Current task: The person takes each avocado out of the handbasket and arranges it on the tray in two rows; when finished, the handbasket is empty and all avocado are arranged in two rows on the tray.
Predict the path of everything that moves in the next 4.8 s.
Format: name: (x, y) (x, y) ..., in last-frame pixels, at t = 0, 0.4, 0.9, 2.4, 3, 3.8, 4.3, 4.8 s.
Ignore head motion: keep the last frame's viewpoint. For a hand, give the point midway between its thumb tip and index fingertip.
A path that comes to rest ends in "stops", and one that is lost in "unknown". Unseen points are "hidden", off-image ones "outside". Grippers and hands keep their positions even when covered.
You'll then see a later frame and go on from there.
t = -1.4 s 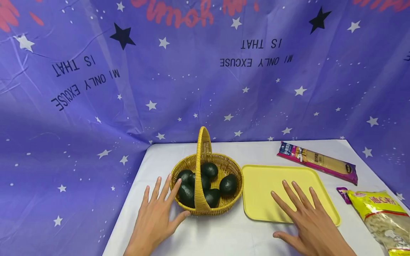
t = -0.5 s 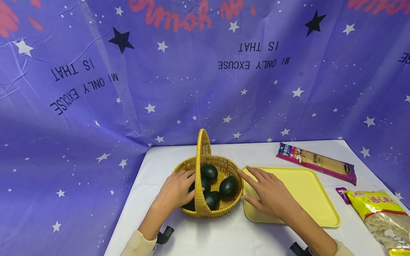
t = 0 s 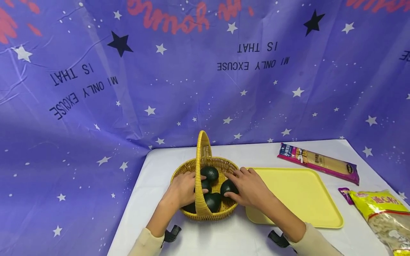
dark green avocado: (229, 188) (229, 189) (226, 188) (228, 182) (234, 179) (246, 174) (251, 173) (260, 171)
left hand: (205, 185) (194, 181) (184, 184) (176, 189) stops
right hand: (224, 184) (222, 187) (220, 189) (222, 186) (229, 182) (241, 178) (247, 175) (255, 172)

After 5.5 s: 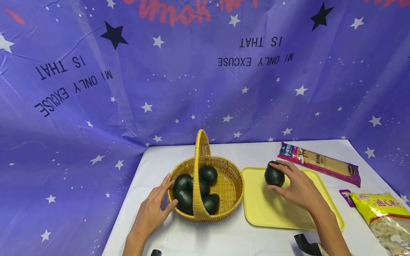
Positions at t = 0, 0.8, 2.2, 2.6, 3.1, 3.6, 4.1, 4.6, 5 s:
dark green avocado: (274, 176) (286, 175) (301, 180) (306, 181) (309, 182) (310, 182) (309, 180) stops
right hand: (269, 177) (281, 176) (296, 182) (300, 182) (303, 184) (305, 183) stops

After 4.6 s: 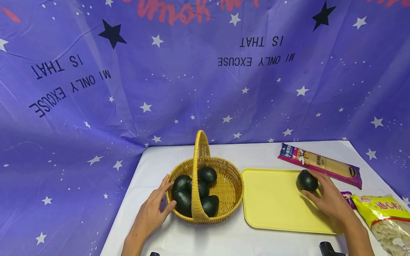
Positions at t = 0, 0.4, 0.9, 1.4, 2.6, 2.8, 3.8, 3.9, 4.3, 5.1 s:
right hand: (305, 182) (306, 182) (307, 180) (305, 181) (293, 181) (291, 181) (277, 182) (277, 182) (273, 183) (261, 185)

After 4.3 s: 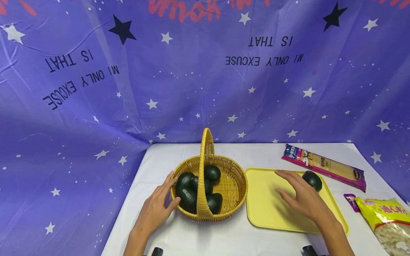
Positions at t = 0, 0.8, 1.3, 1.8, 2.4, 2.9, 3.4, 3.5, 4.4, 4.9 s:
right hand: (277, 183) (265, 185) (258, 184) (253, 184) (248, 184) (241, 185) (234, 186) (233, 187) (222, 193) (216, 196)

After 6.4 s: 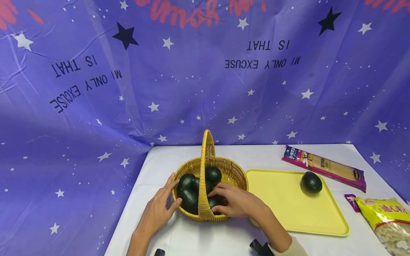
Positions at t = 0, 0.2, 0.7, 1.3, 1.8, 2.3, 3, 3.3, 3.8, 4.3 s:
dark green avocado: (215, 203) (216, 204) (215, 202) (215, 203) (216, 202) (218, 201) (221, 197) (223, 197) (228, 192) (234, 187)
right hand: (209, 206) (208, 206) (209, 207) (208, 207) (209, 207) (211, 205) (217, 201) (219, 200) (225, 196) (230, 191)

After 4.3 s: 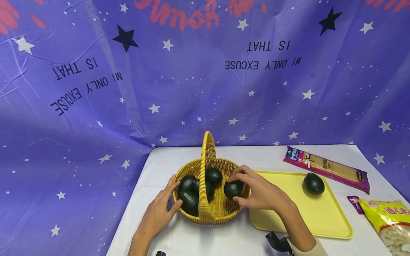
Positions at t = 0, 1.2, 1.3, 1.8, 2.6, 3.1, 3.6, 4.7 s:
dark green avocado: (234, 188) (250, 178) (252, 178) (258, 178) (270, 180) (277, 182) (281, 183) (286, 183)
right hand: (231, 192) (247, 182) (250, 181) (255, 182) (267, 183) (274, 185) (279, 186) (283, 187)

